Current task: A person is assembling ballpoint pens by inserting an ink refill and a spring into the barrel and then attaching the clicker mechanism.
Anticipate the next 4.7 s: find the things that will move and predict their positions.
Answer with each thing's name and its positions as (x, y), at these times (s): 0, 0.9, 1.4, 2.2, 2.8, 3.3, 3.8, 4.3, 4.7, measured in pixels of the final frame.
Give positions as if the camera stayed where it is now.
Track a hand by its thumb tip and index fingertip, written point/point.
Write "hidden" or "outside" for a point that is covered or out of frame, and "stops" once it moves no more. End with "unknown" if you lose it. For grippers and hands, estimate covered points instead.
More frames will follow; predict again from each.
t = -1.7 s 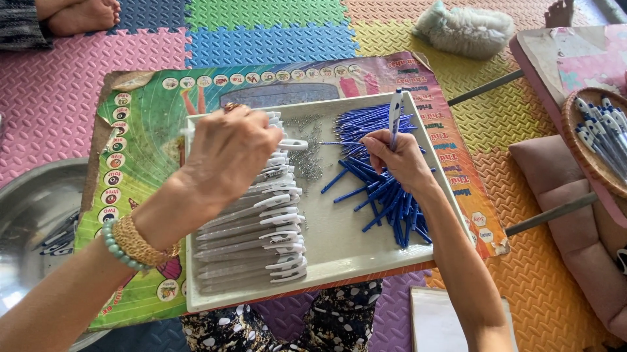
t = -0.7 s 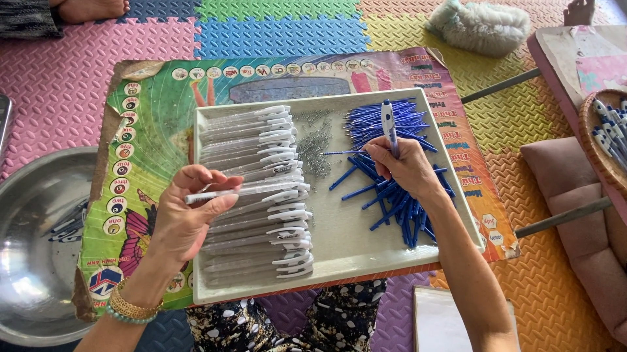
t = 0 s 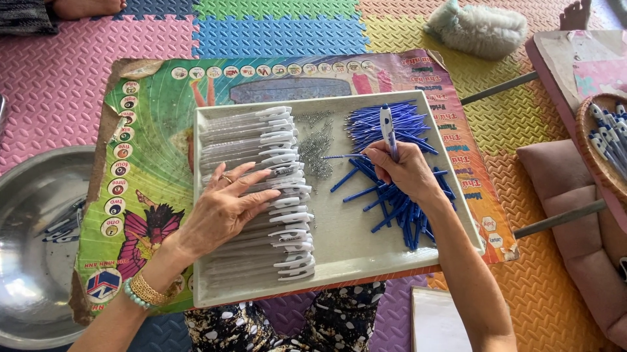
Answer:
assembled blue and white pen: (389, 133) (406, 128) (346, 185) (410, 184) (371, 228) (326, 141) (375, 145) (347, 153) (329, 155)
bunch of blue and white pens: (65, 225) (65, 225) (65, 225) (65, 225) (65, 225) (65, 225) (94, 165) (88, 190) (93, 221)
left hand: (267, 204)/(275, 195) (317, 164)/(321, 161) (317, 223)/(321, 225) (318, 182)/(340, 181) (6, 255)/outside (79, 265)/(59, 253) (119, 189)/(96, 171) (89, 227)/(64, 190) (97, 246)/(78, 220)
right hand: (373, 152)/(366, 155) (406, 137)/(406, 133) (360, 183)/(342, 177) (402, 186)/(393, 176) (379, 231)/(366, 221) (313, 145)/(309, 139) (361, 138)/(357, 137) (333, 144)/(329, 144) (319, 148)/(313, 143)

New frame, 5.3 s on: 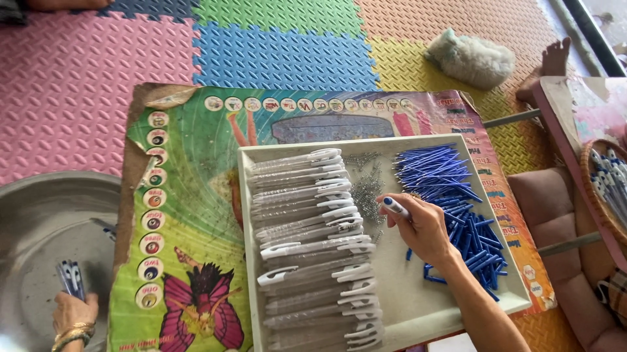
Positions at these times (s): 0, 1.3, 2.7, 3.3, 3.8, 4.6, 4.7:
assembled blue and white pen: (397, 208) (389, 206) (452, 224) (430, 227) (427, 230) (412, 187) (406, 185)
bunch of blue and white pens: (72, 284) (228, 241) (244, 234) stops
clear pen with white clip: hidden hidden (335, 243) (333, 255) (333, 251) (339, 283) (338, 287)
left hand: (94, 289)/(67, 299) (239, 226)/(210, 223) (344, 248)/(338, 202) (346, 261)/(344, 223) (349, 257)/(341, 221) (347, 281)/(355, 239) (348, 286)/(355, 238)
right hand: (392, 207)/(380, 201) (398, 210)/(383, 203) (374, 228)/(385, 219) (366, 235)/(378, 229) (359, 234)/(371, 231) (377, 222)/(358, 221) (371, 223)/(361, 230)

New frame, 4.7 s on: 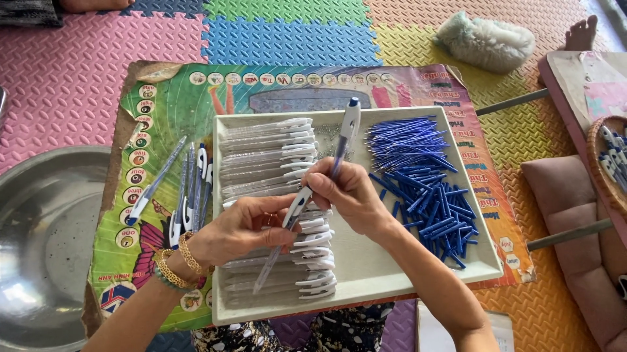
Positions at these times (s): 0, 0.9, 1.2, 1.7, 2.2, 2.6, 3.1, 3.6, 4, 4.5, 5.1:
assembled blue and white pen: (344, 138) (383, 118) (348, 137) (445, 99) (438, 103) (441, 104) (469, 98) (464, 108) (422, 133) (408, 143) (439, 114)
clear pen with white clip: (281, 238) (274, 253) (273, 256) (288, 175) (292, 133) (280, 142) (265, 156) hidden hidden hidden hidden
thin blue ink refill: hidden (321, 187) (324, 190) (376, 151) (376, 151) (376, 151) hidden hidden hidden hidden hidden
blue plastic clicker rod: hidden (372, 182) (347, 198) (418, 147) (415, 152) (416, 154) (441, 141) (448, 156) hidden hidden hidden
clear pen with white clip: (157, 180) (157, 180) (157, 180) (157, 180) (157, 180) (157, 180) (157, 180) (157, 180) (157, 180) (161, 172) (166, 168)
left hand: (293, 238)/(306, 196) (288, 247)/(313, 191) (290, 249)/(317, 194) (315, 179)/(323, 169) (314, 167)/(314, 162) (289, 146)/(305, 140) (267, 164)/(276, 156) (200, 152)/(197, 132) (195, 165)/(187, 147) (177, 160)/(163, 138) (173, 157)/(175, 142)
right hand: (310, 175)/(303, 183) (372, 146)/(366, 152) (339, 167)/(337, 175) (427, 115)/(417, 128) (424, 120)/(417, 128) (424, 121)/(417, 131) (451, 109)/(442, 126) (449, 123)/(449, 138) (414, 155)/(424, 156) (419, 154)/(422, 148) (425, 133)/(417, 155)

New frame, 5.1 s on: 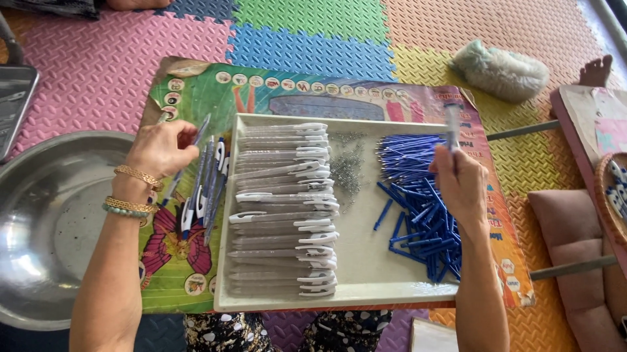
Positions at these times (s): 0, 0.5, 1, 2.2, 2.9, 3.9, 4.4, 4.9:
assembled blue and white pen: (452, 132) (341, 130) (349, 158) (387, 173) (403, 148) (453, 178) (438, 143) (446, 158)
clear pen with white clip: (186, 159) (269, 135) (294, 215) (304, 190) (308, 214) (312, 251) (333, 232) (303, 159)
thin blue ink refill: hidden hidden hidden hidden hidden (367, 190) (383, 181) (392, 167)
left hand: (194, 149)/(197, 136) (268, 132)/(251, 118) (312, 209)/(327, 201) (315, 197)/(320, 165) (317, 219)/(332, 186) (318, 248)/(347, 203) (342, 227)/(366, 191) (304, 161)/(316, 162)
right hand: (436, 149)/(427, 169) (333, 157)/(316, 146) (333, 175)/(330, 168) (325, 174)/(335, 171) (367, 149)/(350, 140) (439, 195)/(443, 204) (409, 156)/(394, 162) (427, 150)/(413, 153)

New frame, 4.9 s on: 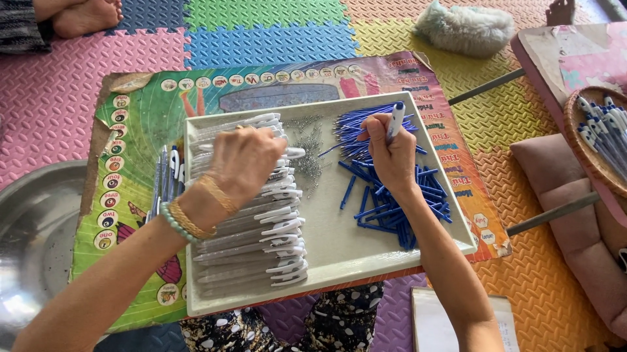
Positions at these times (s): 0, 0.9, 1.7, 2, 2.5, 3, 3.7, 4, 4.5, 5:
assembled blue and white pen: (394, 125) (405, 117) (453, 102) (437, 105) (437, 108) (448, 110) (335, 115) (348, 110) (360, 138) (342, 145)
clear pen with white clip: hidden hidden (156, 196) (156, 196) (155, 202) (139, 197) (242, 155) (273, 172) (271, 196) (267, 186)
left hand: (260, 155)/(273, 154) (264, 170)/(268, 147) (312, 166)/(313, 167) (264, 135)/(278, 122) (162, 181)/(154, 173) (149, 180)/(144, 175) (244, 162)/(231, 155) (252, 171)/(265, 163) (272, 203)/(286, 191) (269, 185)/(278, 162)
right hand: (373, 121)/(361, 127) (377, 120)/(364, 129) (431, 109)/(417, 119) (419, 114)/(423, 107) (415, 115)/(408, 118) (415, 110)/(397, 122) (304, 131)/(291, 139) (324, 120)/(309, 137) (323, 129)/(301, 129) (291, 156)/(298, 150)

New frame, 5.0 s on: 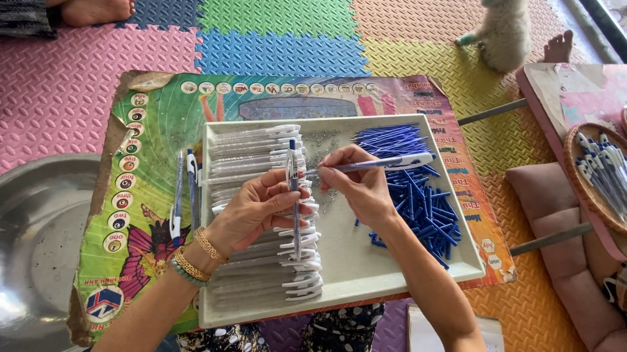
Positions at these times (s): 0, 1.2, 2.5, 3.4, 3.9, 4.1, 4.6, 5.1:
assembled blue and white pen: (372, 164) (365, 161) (417, 169) (442, 123) (422, 223) (389, 181) (375, 156) (398, 153)
clear pen with white clip: (295, 199) (293, 202) (293, 214) (299, 252) (296, 243) (306, 215) (296, 173) (269, 164)
blue plastic clicker rod: hidden hidden (308, 158) (399, 162) (348, 229) (328, 255) stops
thin blue ink refill: hidden hidden hidden hidden hidden hidden (351, 189) (351, 169)
left hand: (295, 197)/(303, 174) (298, 201)/(304, 172) (305, 212)/(310, 190) (308, 249)/(328, 195) (313, 245)/(324, 219) (317, 222)/(328, 210) (318, 180)/(321, 184) (273, 169)/(285, 165)
right hand: (321, 171)/(327, 165) (312, 170)/(317, 165) (350, 156)/(338, 174) (420, 144)/(409, 158) (408, 221)/(406, 217) (369, 194)/(347, 197) (352, 173)/(341, 182) (377, 167)/(373, 176)

